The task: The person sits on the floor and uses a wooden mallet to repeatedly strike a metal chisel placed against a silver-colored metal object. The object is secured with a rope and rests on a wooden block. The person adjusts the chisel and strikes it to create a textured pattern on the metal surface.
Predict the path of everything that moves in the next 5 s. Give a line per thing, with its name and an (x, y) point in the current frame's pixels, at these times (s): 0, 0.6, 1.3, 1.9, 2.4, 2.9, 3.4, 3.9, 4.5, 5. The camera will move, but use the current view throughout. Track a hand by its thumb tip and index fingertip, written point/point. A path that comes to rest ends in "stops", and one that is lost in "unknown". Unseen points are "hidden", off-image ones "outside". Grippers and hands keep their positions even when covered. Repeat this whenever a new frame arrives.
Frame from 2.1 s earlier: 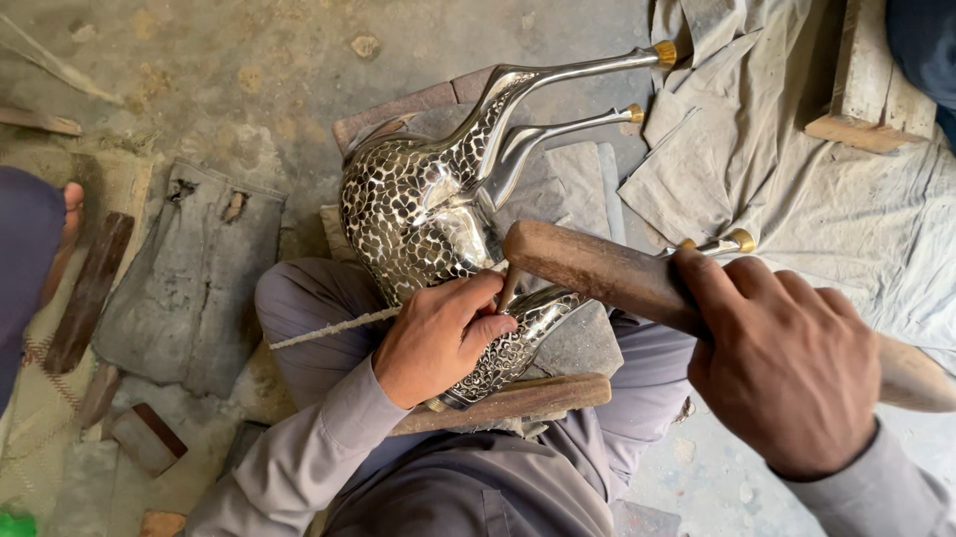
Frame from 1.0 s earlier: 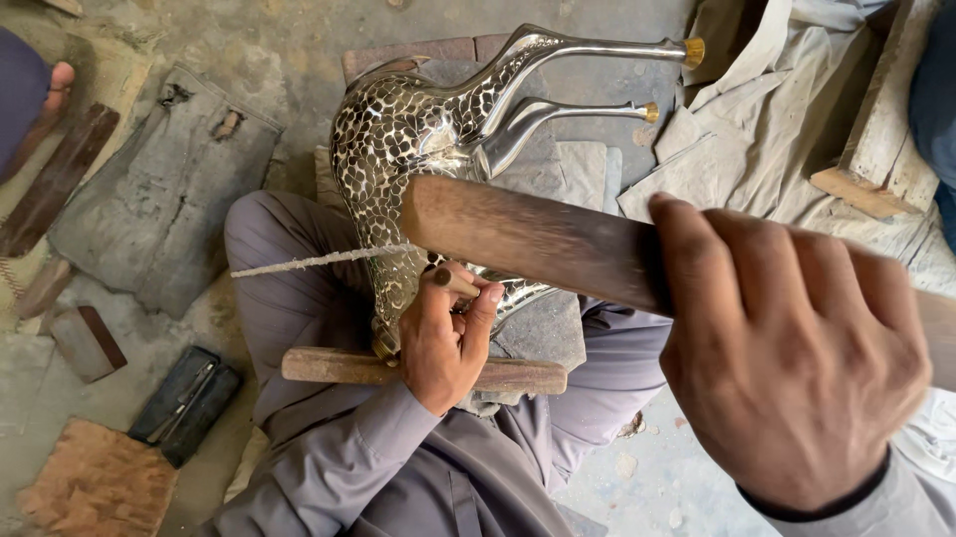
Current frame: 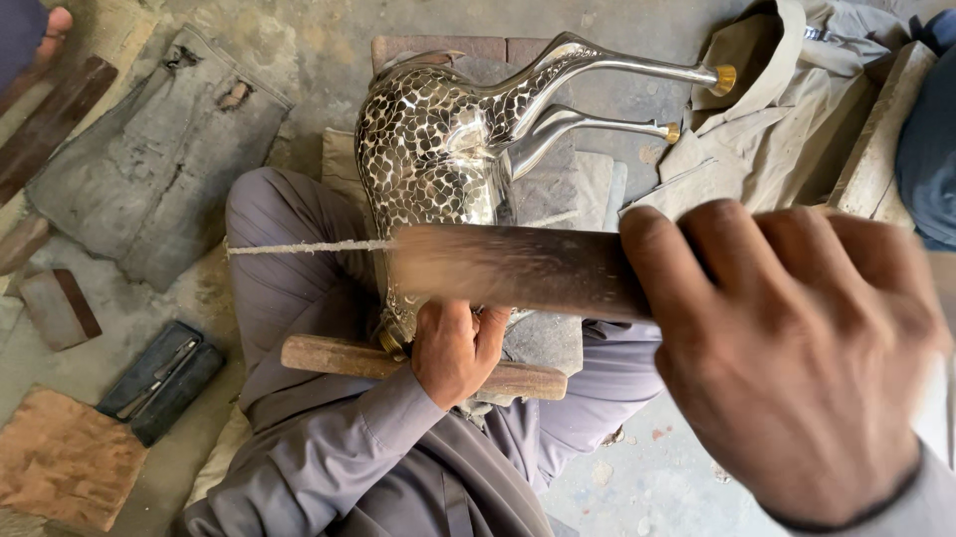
wooden mallet stick: (672, 280) (644, 275) (639, 276) (687, 283) (718, 290) (706, 297) (755, 328) (754, 321) (758, 294) (746, 325)
small metal chisel: hidden hidden hidden (473, 283) (511, 312) (504, 306) hidden hidden (513, 303) (504, 297)
left hand: (507, 303)/(495, 293) (510, 298)/(491, 291) (502, 296)/(491, 283) (498, 290)/(484, 277) (530, 324)/(520, 307) (521, 321)/(514, 299) stops
right hand: (659, 278)/(683, 235) (684, 262)/(685, 243) (678, 252)/(687, 242) (637, 256)/(653, 237) (739, 298)/(736, 235) (716, 312)/(728, 265) (722, 317)/(732, 257) (724, 328)/(740, 259) (711, 312)/(734, 268) (724, 320)/(730, 267)

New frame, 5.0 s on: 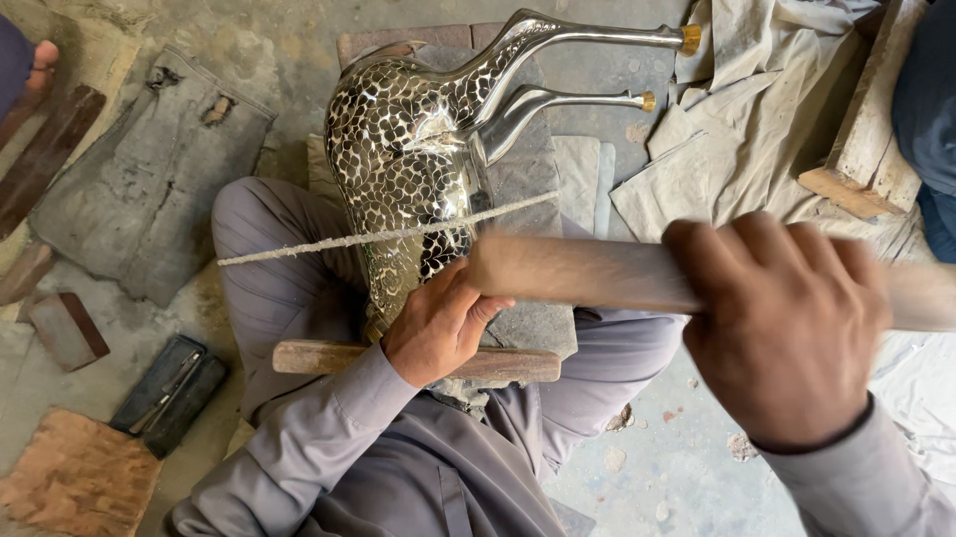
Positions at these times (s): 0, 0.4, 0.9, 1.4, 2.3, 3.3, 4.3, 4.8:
wooden mallet stick: (714, 280) (706, 282) (628, 249) (707, 331) (606, 405) (629, 401) (694, 394) (724, 381)
small metal chisel: (481, 280) (473, 276) (463, 271) (411, 253) (374, 307) (443, 334) (525, 333) (527, 332)
left hand: (510, 302)/(499, 280) (505, 300)/(495, 281) (488, 286)/(469, 263) (449, 268)/(432, 262) (398, 330)/(394, 283) (475, 335)/(458, 314) (514, 348)/(530, 321) (515, 349)/(533, 320)
right hand: (694, 278)/(691, 221) (683, 273)/(694, 230) (655, 260)/(656, 203) (708, 345)/(722, 295) (567, 414)/(567, 423) (608, 423)/(653, 396) (639, 390)/(673, 370) (624, 395)/(650, 377)

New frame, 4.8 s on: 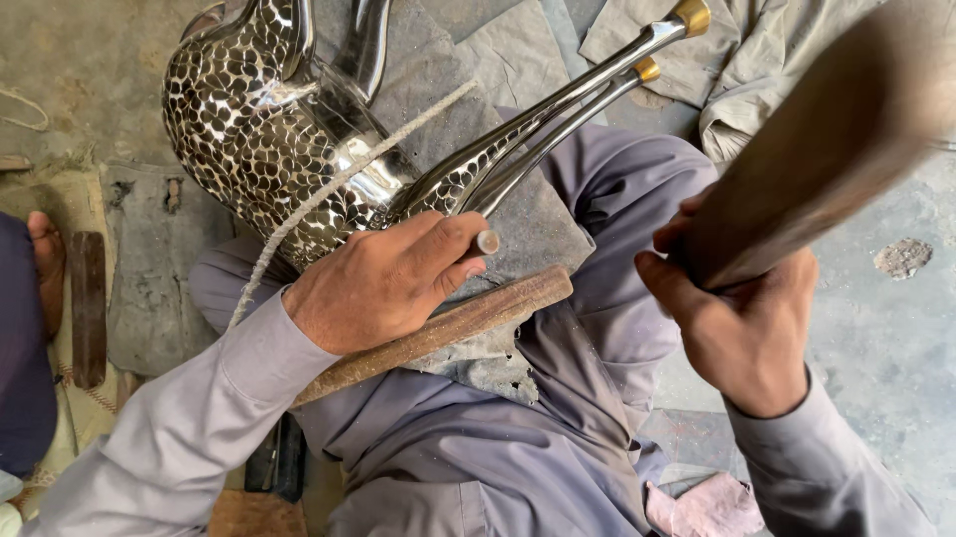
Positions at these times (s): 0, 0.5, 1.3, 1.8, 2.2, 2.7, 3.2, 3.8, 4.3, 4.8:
wooden mallet stick: (792, 172) (663, 252) (684, 251) (676, 244) (664, 252) (680, 229) (655, 269) (655, 258) (575, 248) (625, 283)
small metal chisel: (481, 243) (477, 236) (472, 224) (494, 247) (492, 246) (490, 245) (422, 257) (330, 275) (385, 305) hidden
left hand: (478, 271)/(479, 225) (477, 270)/(486, 221) (472, 262)/(469, 221) (483, 275)/(481, 234) (483, 272)/(489, 220) (480, 276)/(485, 229) (479, 277)/(487, 229) (382, 268)/(354, 250) (423, 300)/(394, 268) (423, 296)/(392, 263)
right hand: (658, 261)/(680, 221) (671, 254)/(688, 212) (680, 264)/(688, 211) (684, 276)/(691, 226) (674, 261)/(688, 227) (670, 269)/(683, 221) (670, 283)/(677, 234) (681, 282)/(672, 215) (605, 282)/(589, 204) (617, 279)/(588, 206)

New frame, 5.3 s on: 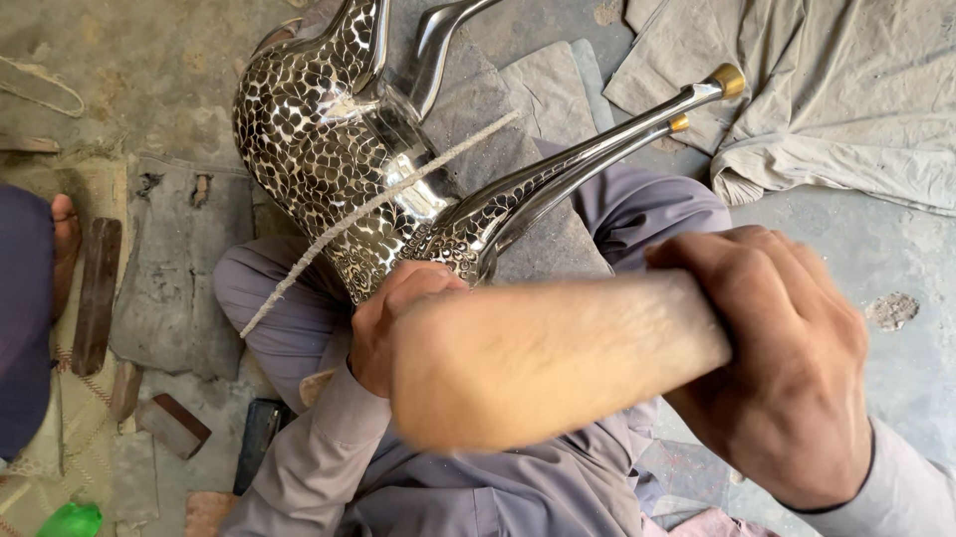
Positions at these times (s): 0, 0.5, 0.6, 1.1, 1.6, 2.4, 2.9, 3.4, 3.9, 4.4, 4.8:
wooden mallet stick: (612, 343) (675, 309) (645, 328) (739, 310) (662, 345) (686, 336) (658, 342) (656, 352) (674, 354) (659, 345) (694, 328)
small metal chisel: hidden hidden hidden (362, 257) (504, 291) (510, 287) (514, 289) (519, 289) (527, 290) (532, 290) (425, 275)
left hand: (459, 304)/(443, 275) (458, 299)/(447, 268) (460, 308)/(448, 283) (399, 274)/(387, 266) (488, 315)/(509, 270) (492, 313)/(511, 270) (489, 316)/(519, 263) (488, 315)/(523, 268) (493, 322)/(528, 273) (497, 319)/(529, 279) (450, 299)/(435, 265)
right hand: (659, 303)/(655, 246) (678, 291)/(662, 251) (676, 309)/(664, 246) (696, 354)/(754, 314) (666, 402)/(715, 316) (651, 374)/(694, 318) (662, 377)/(687, 317) (657, 388)/(702, 343) (658, 390)/(693, 338) (665, 385)/(690, 332) (678, 353)/(722, 296)

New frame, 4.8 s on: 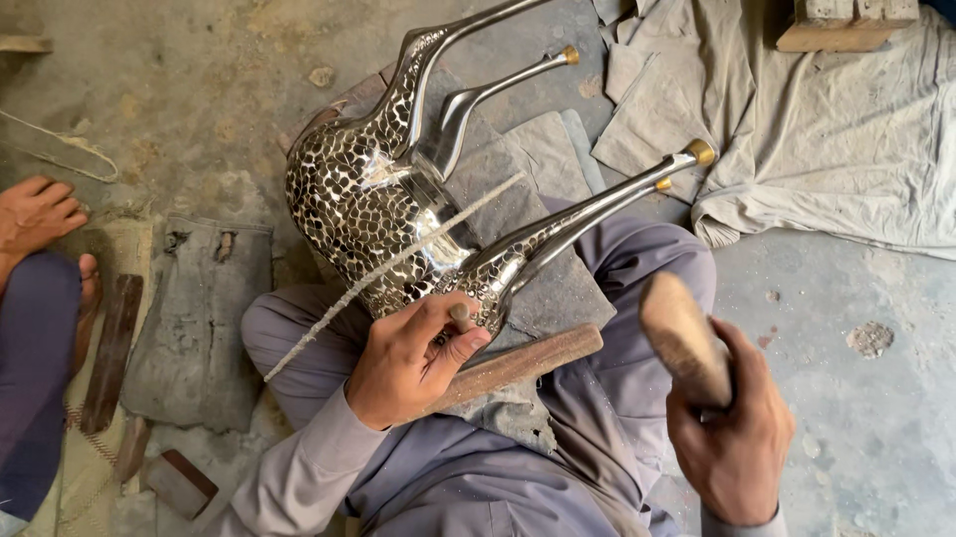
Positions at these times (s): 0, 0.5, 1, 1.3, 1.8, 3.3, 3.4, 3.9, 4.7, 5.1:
wooden mallet stick: (698, 358) (687, 325) (670, 322) (649, 324) (670, 334) (639, 334) (628, 321) (672, 292) (657, 281) (629, 307)
small metal chisel: (460, 316) (466, 343) (466, 339) (469, 338) hidden (478, 331) (480, 328) (483, 313) (451, 337) hidden
left hand: (482, 337)/(469, 308) (482, 346)/(483, 315) (480, 350)/(477, 328) (482, 350)/(483, 326) (478, 347)/(479, 326) (483, 352)/(485, 313) (489, 350)/(487, 311) (491, 340)/(488, 303) (471, 346)/(454, 324) (479, 359)/(473, 332)
right hand: (686, 381)/(719, 328) (663, 357)/(675, 286) (676, 363)/(665, 291) (659, 346)/(665, 283) (682, 359)/(661, 285) (656, 354)/(648, 310) (658, 337)/(638, 289) (657, 314)/(659, 267) (683, 289)/(669, 270) (646, 304)/(634, 261)

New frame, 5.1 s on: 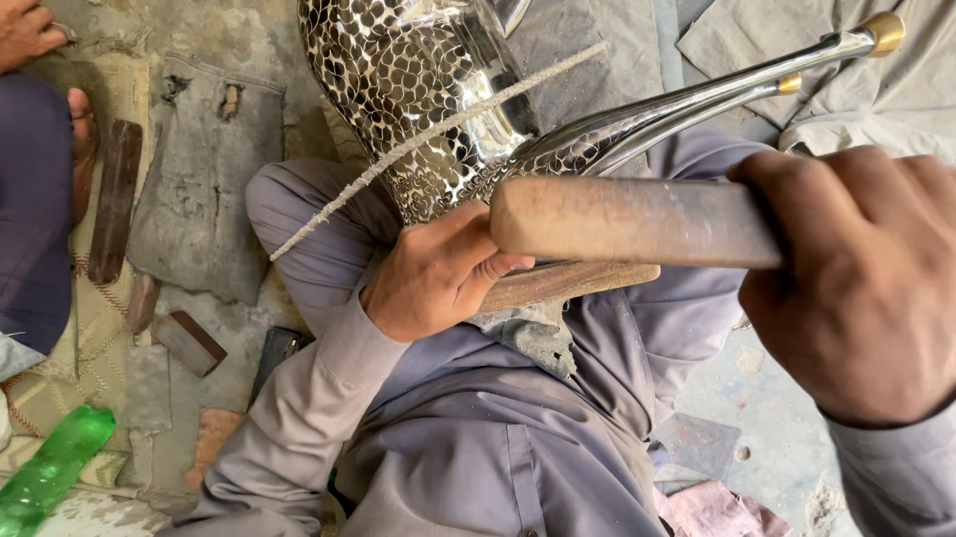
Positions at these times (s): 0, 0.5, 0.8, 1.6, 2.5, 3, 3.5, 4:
wooden mallet stick: (739, 227) (685, 270) (676, 288) (676, 313) (711, 275) (747, 270) (752, 263) (820, 164)
small metal chisel: hidden hidden hidden hidden (480, 290) (458, 263) (434, 234) (508, 237)
left hand: (523, 266)/(522, 233) (487, 258)/(467, 240) (493, 267)/(470, 258) (507, 289)/(501, 261) (505, 275)/(495, 251) (504, 277)/(498, 254) (474, 236)/(454, 216) (520, 259)/(514, 223)
right hand: (761, 226)/(773, 162) (709, 246)/(714, 177) (677, 268)/(665, 197) (729, 246)/(756, 208) (729, 243)/(762, 191) (742, 234)/(766, 212) (764, 261)/(757, 226) (722, 250)/(747, 209)

